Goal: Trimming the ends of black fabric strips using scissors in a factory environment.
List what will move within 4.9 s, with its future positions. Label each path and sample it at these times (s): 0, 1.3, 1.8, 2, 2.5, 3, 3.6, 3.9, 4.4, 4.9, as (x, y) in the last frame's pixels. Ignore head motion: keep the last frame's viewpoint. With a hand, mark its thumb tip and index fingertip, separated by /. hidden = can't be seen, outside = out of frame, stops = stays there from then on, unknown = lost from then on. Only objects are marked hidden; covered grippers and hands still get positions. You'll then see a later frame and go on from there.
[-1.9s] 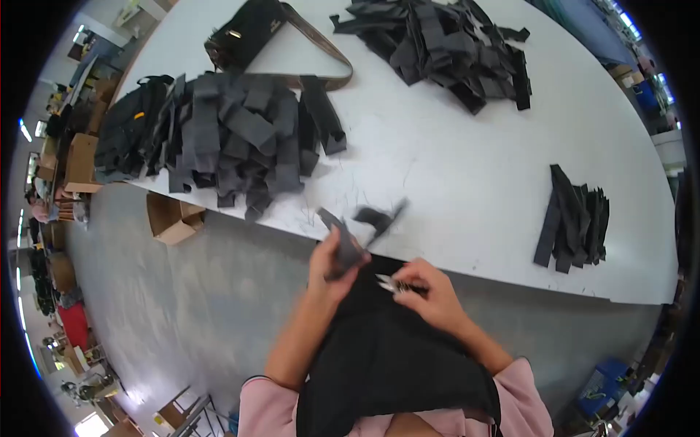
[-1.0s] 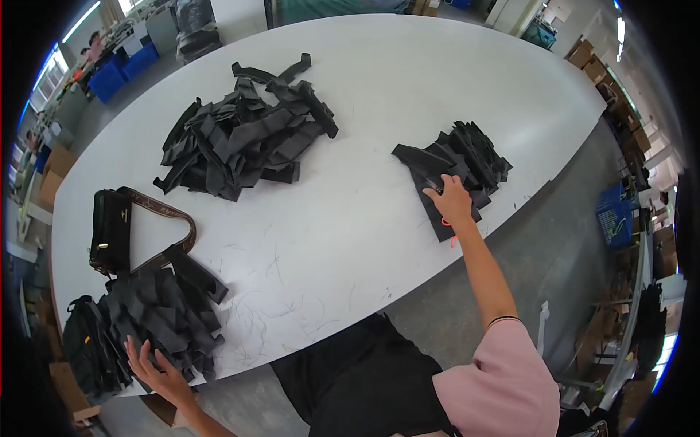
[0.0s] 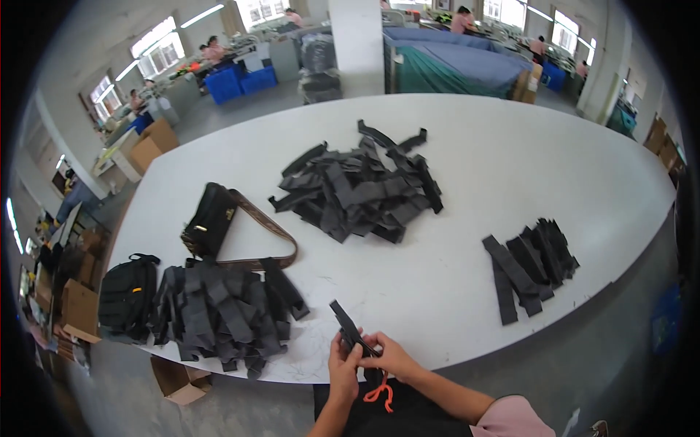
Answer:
black thread snips with orange loop: (370, 349) (369, 373) (361, 383) (359, 384) (362, 386) (363, 386) (358, 392) (361, 390) (358, 395) (355, 399)
black fabric strip: (354, 336) (349, 398) (352, 399) (353, 399) (351, 402) (354, 403) (355, 406) (349, 405) (342, 413) (344, 412)
left hand: (360, 346)/(347, 329) (320, 369)/(343, 382) (324, 370)/(344, 383) (326, 370)/(346, 384) (326, 372)/(346, 385) (328, 372)/(345, 388) (333, 375)/(343, 390) (328, 379)/(349, 390) (331, 381)/(352, 394) (330, 380)/(351, 395)
right hand: (357, 361)/(363, 342) (366, 383)/(362, 365) (365, 386)/(352, 375) (367, 387)/(355, 377) (368, 389)/(356, 378) (370, 389)/(359, 380) (373, 392)/(362, 387) (372, 391)/(360, 387) (366, 396)/(356, 397) (367, 394)/(360, 394)

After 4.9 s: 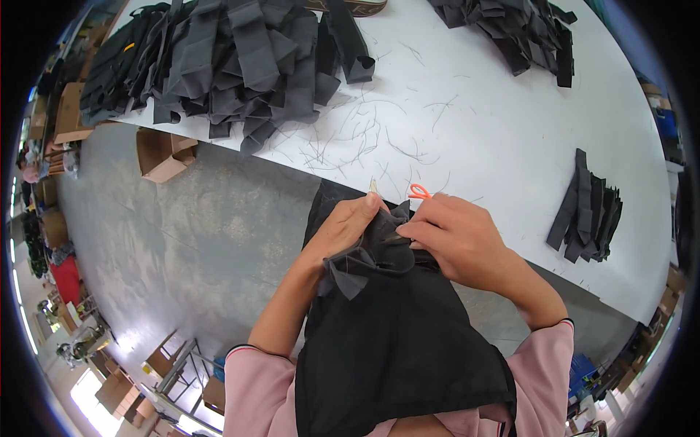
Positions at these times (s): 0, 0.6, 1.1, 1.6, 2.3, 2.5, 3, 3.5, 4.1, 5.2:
black thread snips with orange loop: (402, 239) (423, 261) (405, 229) (412, 231) (429, 213) (427, 212) (409, 227) (415, 224) (400, 234) (393, 250)
black fabric strip: (370, 249) (380, 234) (378, 246) (381, 250) (388, 197) (367, 197) (364, 193) (367, 189) (358, 170) (358, 184)
left hand: (375, 191)/(387, 225) (374, 186)/(382, 206) (379, 187)/(378, 218) (387, 191)/(375, 218) (391, 239)/(390, 199) (386, 229)/(377, 196) (384, 220)/(370, 193) (383, 217)/(367, 191) (339, 169)/(379, 161) (324, 167)/(370, 160)
right hand: (422, 240)/(416, 236) (417, 251)/(411, 246) (419, 235)/(419, 224) (425, 239)/(421, 226) (418, 213)/(413, 205) (416, 223)/(416, 201) (415, 235)/(414, 214) (424, 234)/(425, 214) (390, 240)/(396, 220) (394, 248)/(394, 237)

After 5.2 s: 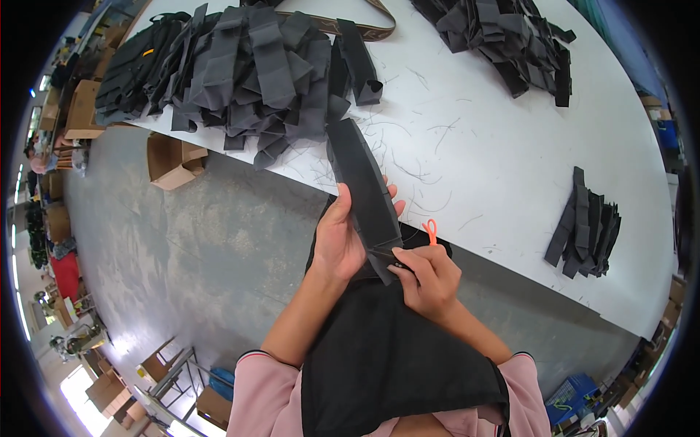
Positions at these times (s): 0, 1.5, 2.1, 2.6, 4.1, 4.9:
black thread snips with orange loop: (396, 261) (415, 230) (400, 236) (399, 239) (374, 253) (413, 217)
black fabric strip: (365, 199) (370, 196) (373, 192) (378, 196) (371, 210) (363, 215)
left hand: (335, 182)/(378, 177) (345, 193)/(382, 193) (353, 199)/(378, 196) (355, 202)/(379, 200) (374, 216)/(406, 205) (367, 214)/(375, 206)
right hand: (397, 259)/(397, 249) (417, 235)/(421, 223) (403, 242)/(405, 227) (408, 245)/(410, 235) (381, 256)/(382, 246) (412, 223)/(417, 202)

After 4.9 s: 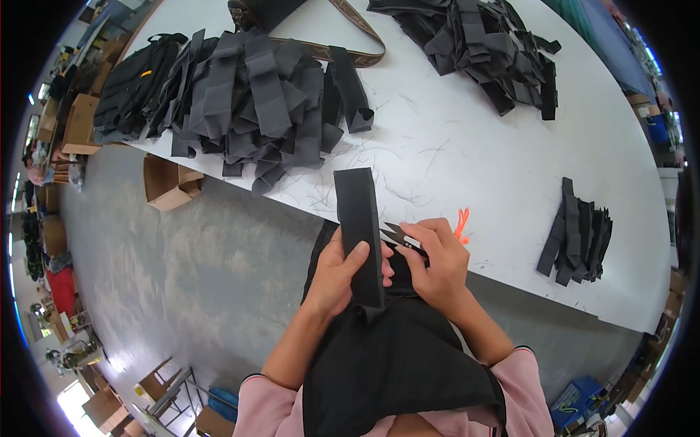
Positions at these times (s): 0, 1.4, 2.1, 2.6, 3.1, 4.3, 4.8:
black thread snips with orange loop: (407, 240) (414, 248) (418, 248) (396, 244) (426, 217) (440, 220) (437, 224)
black fabric strip: (360, 240) (366, 245) (371, 247) (375, 250) (386, 244) (376, 236) (369, 250)
left hand: (364, 239)/(370, 231) (376, 252)/(377, 239) (383, 258)/(382, 244) (389, 261)/(387, 244) (392, 266)/(382, 233) (391, 250)/(390, 210) (386, 245)/(387, 208)
right hand: (406, 246)/(410, 227) (412, 248)/(415, 235) (413, 253)/(415, 237) (397, 249)/(399, 233) (410, 225)/(413, 212) (431, 222)/(437, 211) (430, 228)/(435, 214)

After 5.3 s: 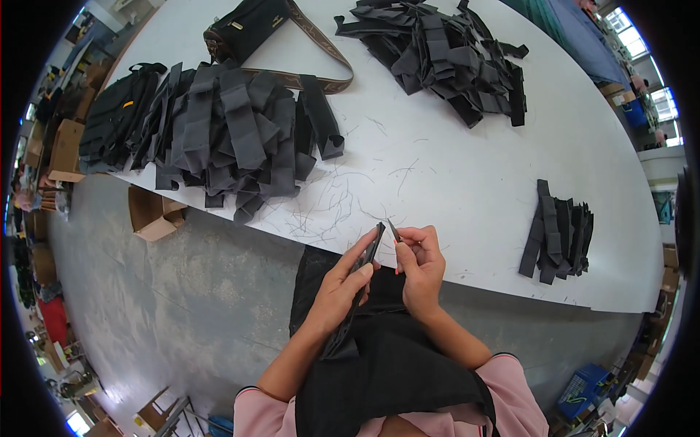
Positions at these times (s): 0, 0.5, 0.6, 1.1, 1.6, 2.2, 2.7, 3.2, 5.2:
black thread snips with orange loop: (398, 238) (396, 234) (398, 227) (397, 244) (374, 260) (369, 262) (371, 265) (367, 267) (376, 290)
black fabric strip: (354, 284) (361, 255) (367, 260) (342, 274) (348, 279) (351, 281) (351, 282) (352, 284) (358, 276)
left hand: (371, 267)/(371, 233) (377, 270)/(367, 229) (383, 280)/(353, 224) (349, 258)/(349, 253) (357, 267)/(355, 256) (360, 273)/(356, 252) (359, 275)/(357, 252) (360, 278)/(359, 254) (359, 280)/(357, 268)
right hand: (396, 244)/(398, 232) (384, 238)/(385, 227) (380, 233)/(382, 227) (386, 247)/(390, 232) (382, 266)/(379, 252) (378, 270)/(370, 252) (380, 271)/(371, 252) (382, 274)/(370, 256) (372, 284)/(369, 269)

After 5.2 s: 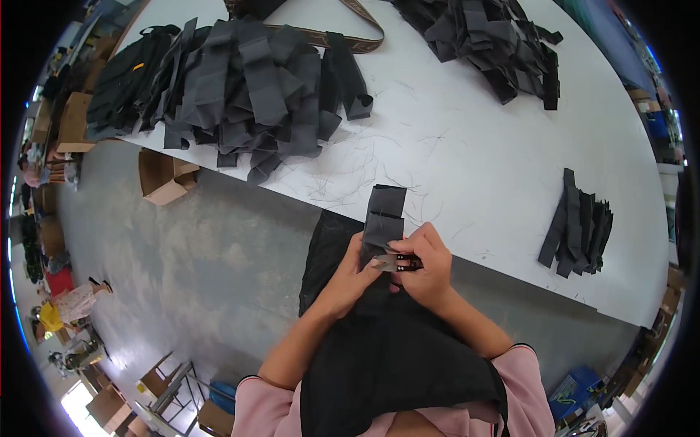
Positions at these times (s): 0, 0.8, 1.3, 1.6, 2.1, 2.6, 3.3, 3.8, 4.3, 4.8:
black thread snips with orange loop: (399, 262) (417, 229) (413, 222) (411, 222) (412, 224) (391, 227) (389, 228) (391, 223) (391, 221) (421, 230)
black fabric strip: (381, 246) (368, 239) (372, 240) (372, 241) (373, 241) (377, 240) (378, 243) (379, 242) (384, 244) (363, 231)
left hand: (382, 250)/(380, 237) (369, 239)/(372, 226) (374, 242)/(375, 224) (373, 242)/(373, 223) (372, 246)/(374, 225) (376, 250)/(366, 216) (378, 251)/(369, 220) (378, 251)/(371, 220) (381, 253)/(376, 223) (364, 231)/(374, 225)
right hand: (395, 255)/(394, 240) (412, 232)/(418, 215) (412, 226)/(414, 211) (416, 227)/(414, 212) (412, 230)/(414, 215) (398, 233)/(395, 214) (396, 234)/(394, 217) (399, 232)/(395, 213) (405, 235)/(401, 214) (418, 235)/(417, 222)

